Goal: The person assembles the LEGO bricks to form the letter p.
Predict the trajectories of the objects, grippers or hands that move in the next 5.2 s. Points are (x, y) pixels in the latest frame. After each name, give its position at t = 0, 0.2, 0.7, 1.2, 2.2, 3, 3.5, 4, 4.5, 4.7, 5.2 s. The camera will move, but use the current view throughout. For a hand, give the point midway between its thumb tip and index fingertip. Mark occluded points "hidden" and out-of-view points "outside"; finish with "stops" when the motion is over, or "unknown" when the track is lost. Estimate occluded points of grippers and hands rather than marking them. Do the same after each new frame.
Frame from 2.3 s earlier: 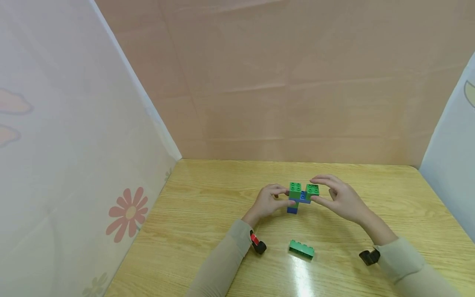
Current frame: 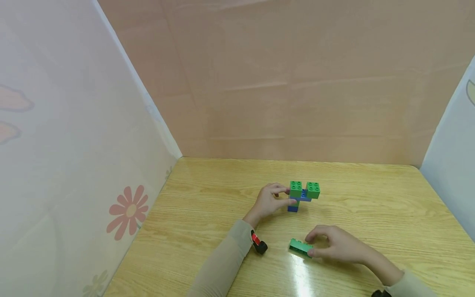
long green LEGO brick: (301, 247) (301, 247) (302, 244) (303, 241) (303, 205) (304, 191) (304, 184) stops
right hand: (313, 250) (312, 253) (313, 252) (315, 249) (316, 211) (317, 196) (317, 190) (316, 187) (314, 184) stops

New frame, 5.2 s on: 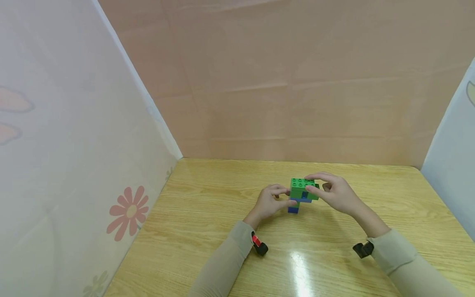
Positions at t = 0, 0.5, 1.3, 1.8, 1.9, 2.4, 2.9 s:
square green LEGO brick: (314, 194) (314, 194) (314, 192) (314, 193) (312, 192) (306, 188) (304, 193)
long green LEGO brick: (303, 185) (303, 185) (303, 185) (302, 182) (301, 181) (295, 179) (293, 184)
right hand: (312, 186) (312, 186) (322, 191) (322, 189) (320, 188) (313, 187) (309, 194)

